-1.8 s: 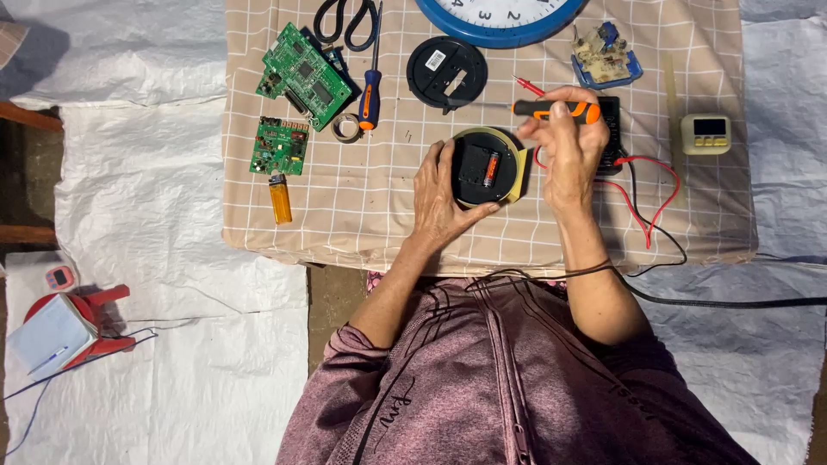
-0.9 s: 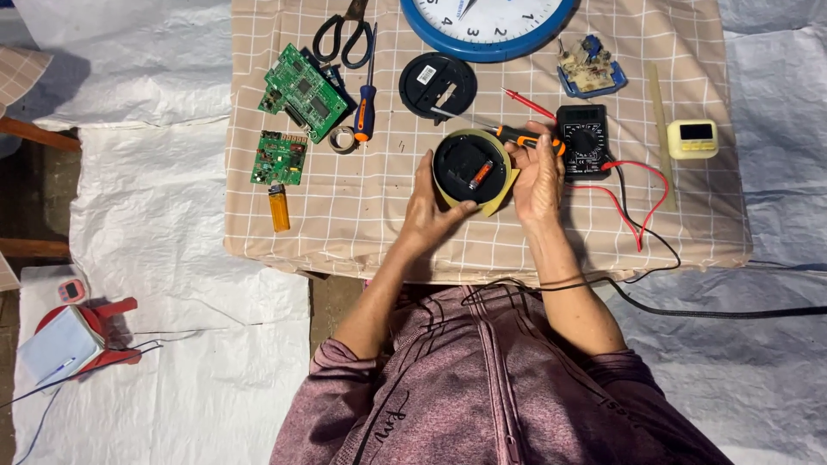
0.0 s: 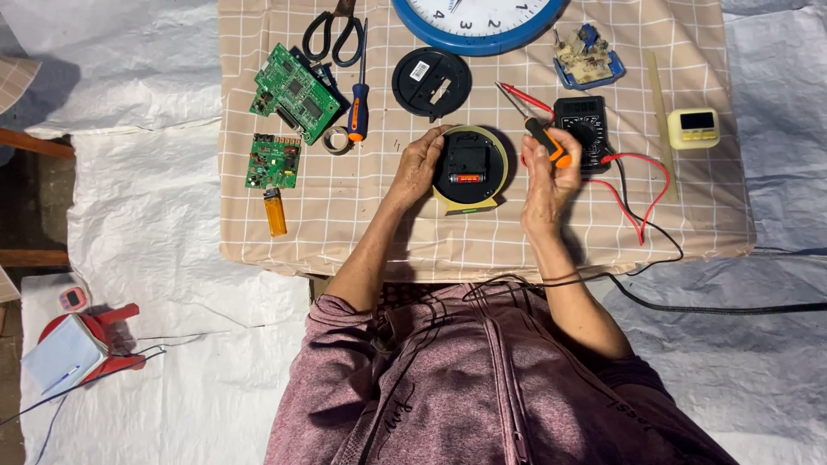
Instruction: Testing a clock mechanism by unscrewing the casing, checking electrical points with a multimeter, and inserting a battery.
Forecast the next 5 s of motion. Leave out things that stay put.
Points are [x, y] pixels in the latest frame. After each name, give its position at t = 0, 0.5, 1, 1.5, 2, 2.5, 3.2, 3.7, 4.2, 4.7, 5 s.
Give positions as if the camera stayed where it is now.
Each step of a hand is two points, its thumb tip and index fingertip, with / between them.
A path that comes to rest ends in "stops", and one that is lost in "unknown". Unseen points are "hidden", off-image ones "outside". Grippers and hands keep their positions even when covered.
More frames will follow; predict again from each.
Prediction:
orange and black screwdriver: [532, 125] [506, 133] [501, 136] [501, 136] [501, 136] [507, 136] [539, 103] [545, 127] [518, 137] [539, 126] [571, 126]
left hand: [444, 136]/[461, 125] [438, 139]/[456, 127] [440, 136]/[458, 129] [456, 148]/[452, 122] [480, 215]/[456, 138] [481, 223]/[454, 142] [483, 221]/[443, 145] [482, 222]/[435, 148] [481, 221]/[434, 148] [477, 200]/[464, 148] [470, 194]/[466, 144]
right hand: [541, 145]/[555, 131] [511, 164]/[510, 146] [510, 168]/[504, 150] [510, 167]/[503, 150] [516, 162]/[504, 142] [521, 146]/[523, 135] [548, 137]/[556, 131] [576, 129]/[583, 118] [547, 128]/[553, 119] [577, 122]/[584, 112] [613, 120]/[612, 129]

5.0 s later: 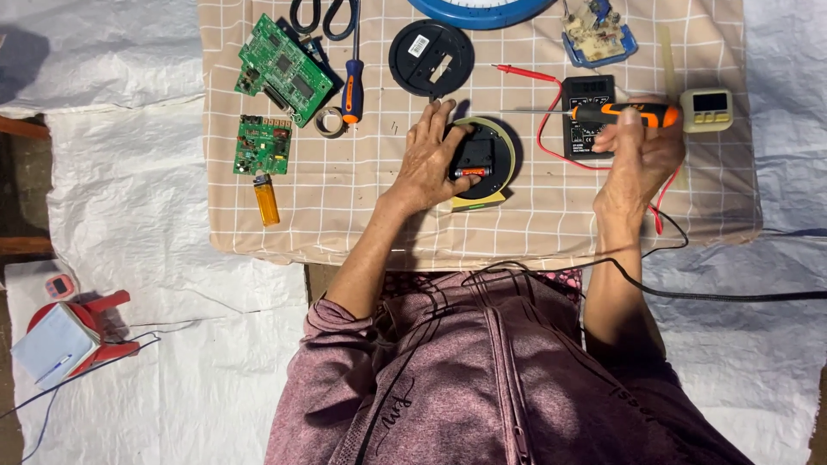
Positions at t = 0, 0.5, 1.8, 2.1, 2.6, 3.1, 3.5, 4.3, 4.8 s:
orange and black screwdriver: [584, 112] [552, 83] [558, 84] [546, 93] [535, 87] [491, 116] [473, 105] stops
left hand: [472, 182]/[468, 129] [479, 180]/[467, 136] [393, 120]/[388, 116] [408, 125]/[406, 116] [410, 138]/[411, 142] [384, 132]/[385, 130] [394, 134]/[395, 134] [454, 176]/[452, 160] [479, 205]/[444, 140]
right hand: [630, 107]/[627, 116] [601, 116]/[594, 117] [589, 125]/[585, 123] [586, 125]/[584, 119] [573, 127]/[584, 110] [520, 158]/[528, 141] [506, 150]/[501, 140] [501, 160]/[494, 151] [493, 164]/[486, 138]

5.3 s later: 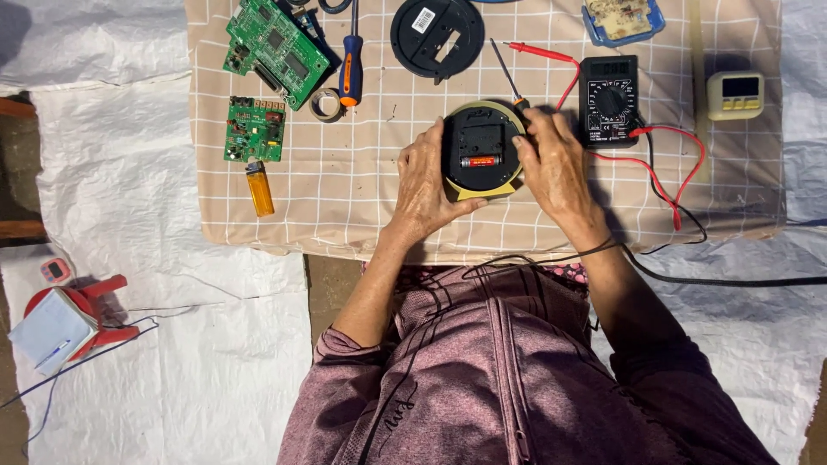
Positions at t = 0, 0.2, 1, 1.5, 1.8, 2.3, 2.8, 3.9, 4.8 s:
small yellow clock with black back: [483, 147] [483, 147] [499, 151] [503, 163] [485, 147] [476, 152] [475, 158] [474, 158] [501, 153]
left hand: [486, 205]/[441, 118] [488, 205]/[439, 119] [403, 147]/[483, 123] [409, 143]/[484, 133] [387, 165]/[453, 121] [388, 192]/[455, 125] [376, 180]/[449, 129] [383, 195]/[453, 133] [397, 145]/[479, 124]
right hand: [515, 137]/[521, 110] [517, 140]/[518, 119] [545, 114]/[527, 92] [529, 100]/[501, 87] [535, 117]/[505, 77] [486, 218]/[460, 120] [481, 226]/[449, 143] [474, 221]/[450, 131] [537, 92]/[496, 69]

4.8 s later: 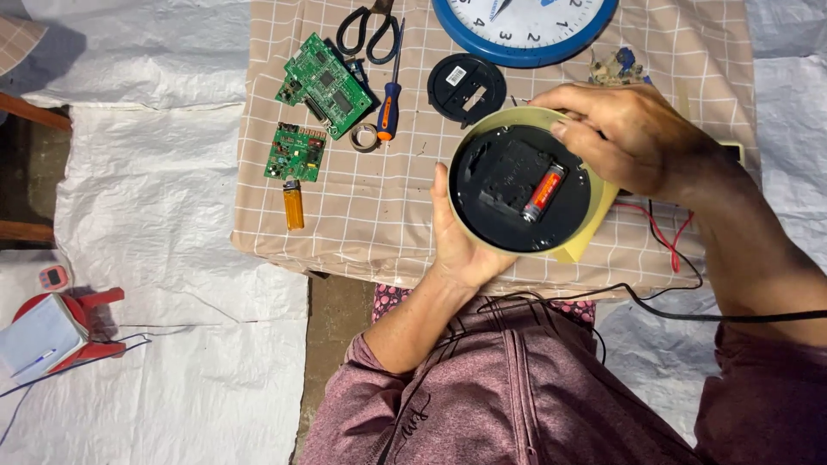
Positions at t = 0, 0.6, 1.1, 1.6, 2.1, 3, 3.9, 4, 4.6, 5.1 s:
small yellow clock with black back: [526, 182] [507, 179] [508, 198] [514, 200] [520, 203] [525, 202] [509, 180] [509, 182] [502, 178] [496, 173]
left hand: [441, 166]/[513, 153] [439, 177]/[495, 162] [438, 188]/[499, 181] [444, 190]/[509, 178] [451, 189]/[516, 187] [452, 185]/[529, 181] [447, 167]/[513, 164] [447, 169]/[510, 165] [453, 153]/[512, 168] [453, 150]/[477, 158]
right hand: [566, 128]/[531, 111] [555, 131]/[533, 116] [537, 211]/[504, 164] [521, 231]/[498, 186] [523, 235]/[493, 182] [528, 221]/[499, 178] [505, 206]/[484, 157] [501, 209]/[490, 147] [523, 148]/[514, 129] [514, 147]/[509, 130]

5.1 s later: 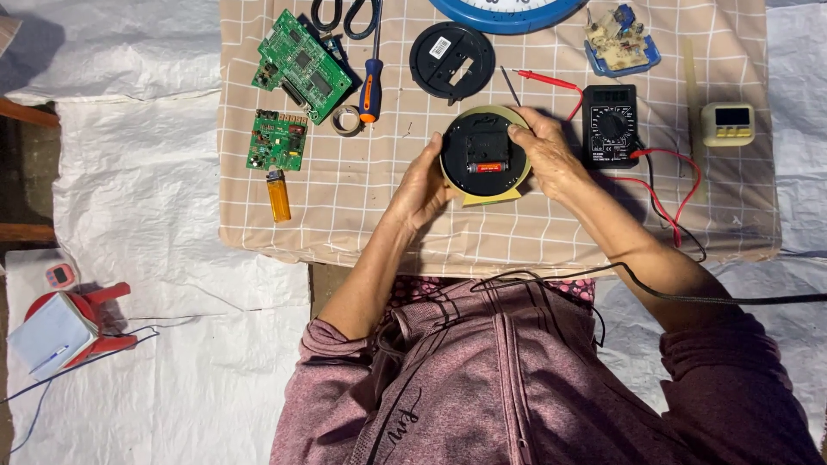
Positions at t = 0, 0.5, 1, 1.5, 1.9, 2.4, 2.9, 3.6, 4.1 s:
left hand: [437, 132]/[464, 138] [445, 147]/[445, 129] [443, 144]/[444, 129] [444, 145]/[445, 126] [445, 144]/[446, 126] [445, 143]/[446, 125] [446, 149]/[445, 115] [458, 158]/[464, 139] [477, 159]/[484, 138]
right hand: [503, 124]/[497, 106] [505, 119]/[498, 103] [508, 118]/[504, 93] [485, 162]/[478, 127] [488, 156]/[480, 130] [489, 154]/[480, 130] [473, 168]/[466, 131] [505, 151]/[502, 128] [503, 160]/[507, 140]

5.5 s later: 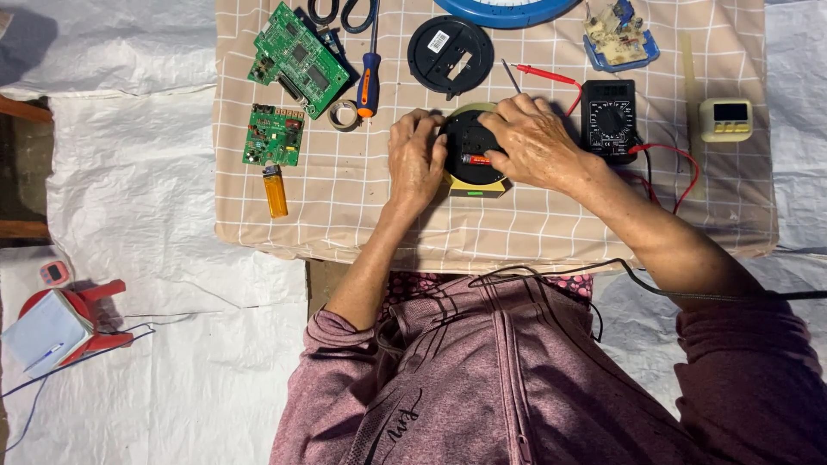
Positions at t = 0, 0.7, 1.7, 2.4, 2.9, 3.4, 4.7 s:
left hand: [444, 140]/[444, 120] [448, 152]/[448, 145] [456, 161]/[453, 158] [454, 167]/[454, 159] [479, 193]/[442, 120] stops
right hand: [489, 156]/[485, 124] [509, 146]/[504, 127] [496, 155]/[482, 127] [496, 154]/[480, 126] [479, 157]/[471, 125] [461, 170]/[460, 122] [502, 152]/[486, 127]

